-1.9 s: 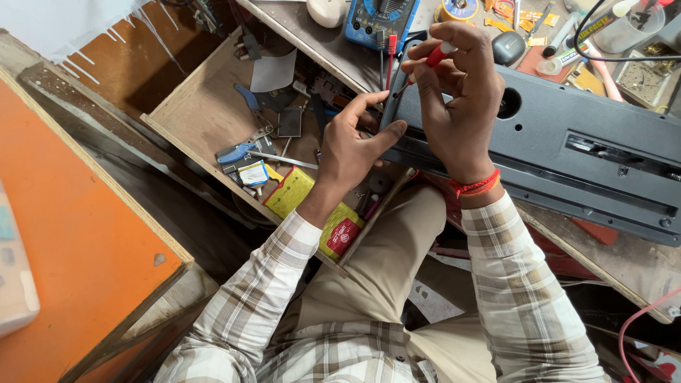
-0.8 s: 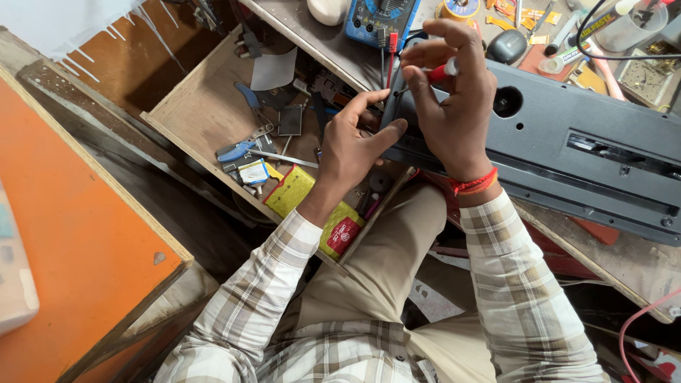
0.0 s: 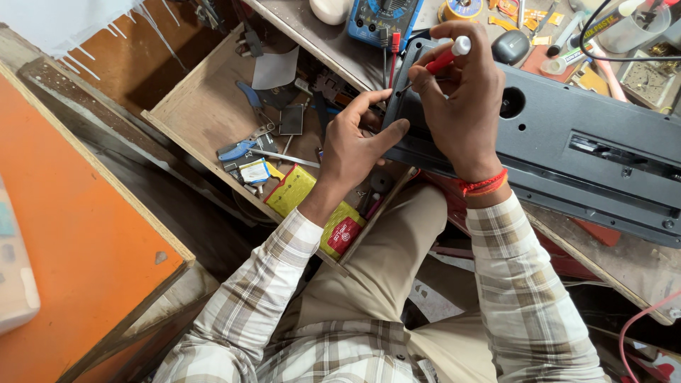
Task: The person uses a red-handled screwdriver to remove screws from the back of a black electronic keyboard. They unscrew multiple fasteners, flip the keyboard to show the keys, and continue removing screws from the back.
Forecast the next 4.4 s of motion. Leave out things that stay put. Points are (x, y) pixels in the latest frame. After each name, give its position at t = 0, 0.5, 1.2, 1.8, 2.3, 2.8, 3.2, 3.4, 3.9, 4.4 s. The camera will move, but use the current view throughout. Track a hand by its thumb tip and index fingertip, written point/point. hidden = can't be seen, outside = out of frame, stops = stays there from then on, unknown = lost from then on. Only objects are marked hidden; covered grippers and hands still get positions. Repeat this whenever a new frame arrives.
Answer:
red-handled screwdriver: (435, 66) (434, 66) (426, 58) (421, 63) (419, 63) (419, 59) (422, 60) (422, 62) (424, 57) (433, 54)
right hand: (414, 66)/(437, 37) (414, 69)/(437, 40) (419, 73)/(442, 17) (400, 70)/(419, 32) (401, 71)/(420, 31) (404, 67)/(427, 31) (409, 65)/(426, 37) (427, 53)/(430, 29) (418, 60)/(437, 23) (420, 58)/(443, 26)

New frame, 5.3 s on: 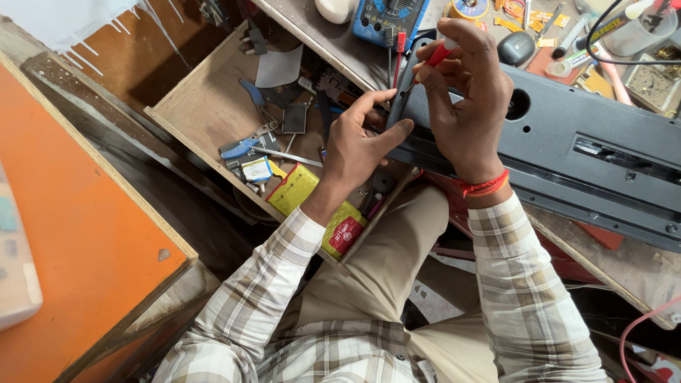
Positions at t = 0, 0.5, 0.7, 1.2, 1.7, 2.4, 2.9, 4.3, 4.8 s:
right hand: (421, 64)/(445, 31) (424, 62)/(445, 31) (427, 69)/(442, 29) (420, 61)/(443, 42) (448, 58)/(449, 45) (443, 60)/(443, 40) (416, 69)/(425, 42) (432, 70)/(467, 35) (429, 71)/(451, 33)

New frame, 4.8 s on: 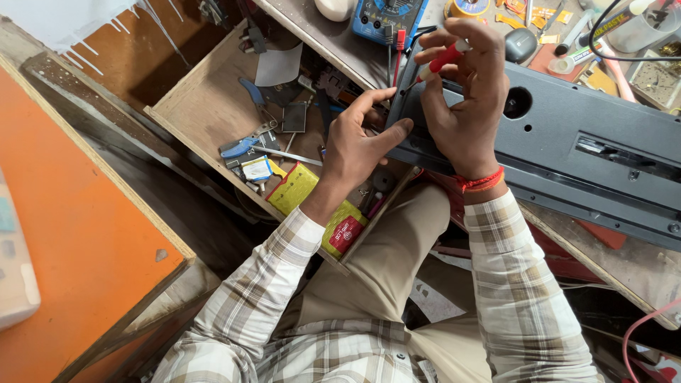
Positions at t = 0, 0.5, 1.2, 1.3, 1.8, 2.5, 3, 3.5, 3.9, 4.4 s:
red-handled screwdriver: (438, 64) (451, 64) (432, 58) (428, 56) (435, 54) (444, 49) (433, 57) stops
right hand: (429, 69)/(451, 31) (448, 75)/(466, 25) (419, 67)/(446, 21) (419, 64)/(438, 12) (422, 58)/(450, 8) (428, 51)/(465, 8) (416, 65)/(444, 23) (422, 59)/(450, 19) (423, 61)/(449, 24) (424, 62)/(449, 26)

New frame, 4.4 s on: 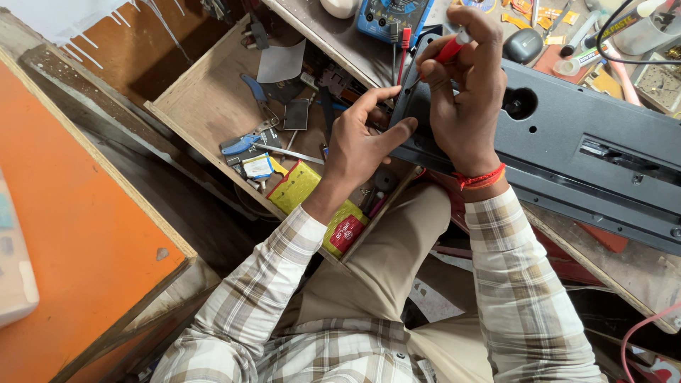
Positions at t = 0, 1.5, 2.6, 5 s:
red-handled screwdriver: (443, 55) outside outside hidden
left hand: (413, 124)/(399, 88) (453, 98)/(426, 57) (451, 103)/(421, 57) (421, 92)/(413, 38)
right hand: (429, 61)/(456, 25) outside outside outside

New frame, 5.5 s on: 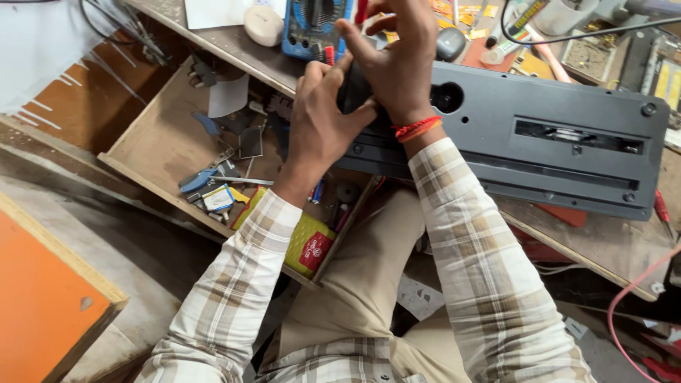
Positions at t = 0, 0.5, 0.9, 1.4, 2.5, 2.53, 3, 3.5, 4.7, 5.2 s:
red-handled screwdriver: (360, 18) (367, 11) (363, 10) (363, 15) (364, 16) (364, 16) (368, 13) (369, 15) (372, 13) (375, 11)
left hand: (374, 107)/(346, 50) (379, 105)/(348, 47) (378, 105)/(347, 48) (378, 105)/(348, 46) (378, 103)/(347, 46) (378, 103)/(347, 46) (379, 103)/(349, 47) (380, 104)/(349, 46) (387, 103)/(351, 44) (387, 102)/(351, 44)
right hand: (345, 18)/(368, 4) (355, 17)/(373, 3) (352, 17)/outside (353, 17)/(371, 3) (356, 12)/(372, 11) (357, 12)/(372, 10) (358, 13)/(374, 9) (361, 13)/(381, 17) (369, 11)/outside (368, 10)/(383, 1)

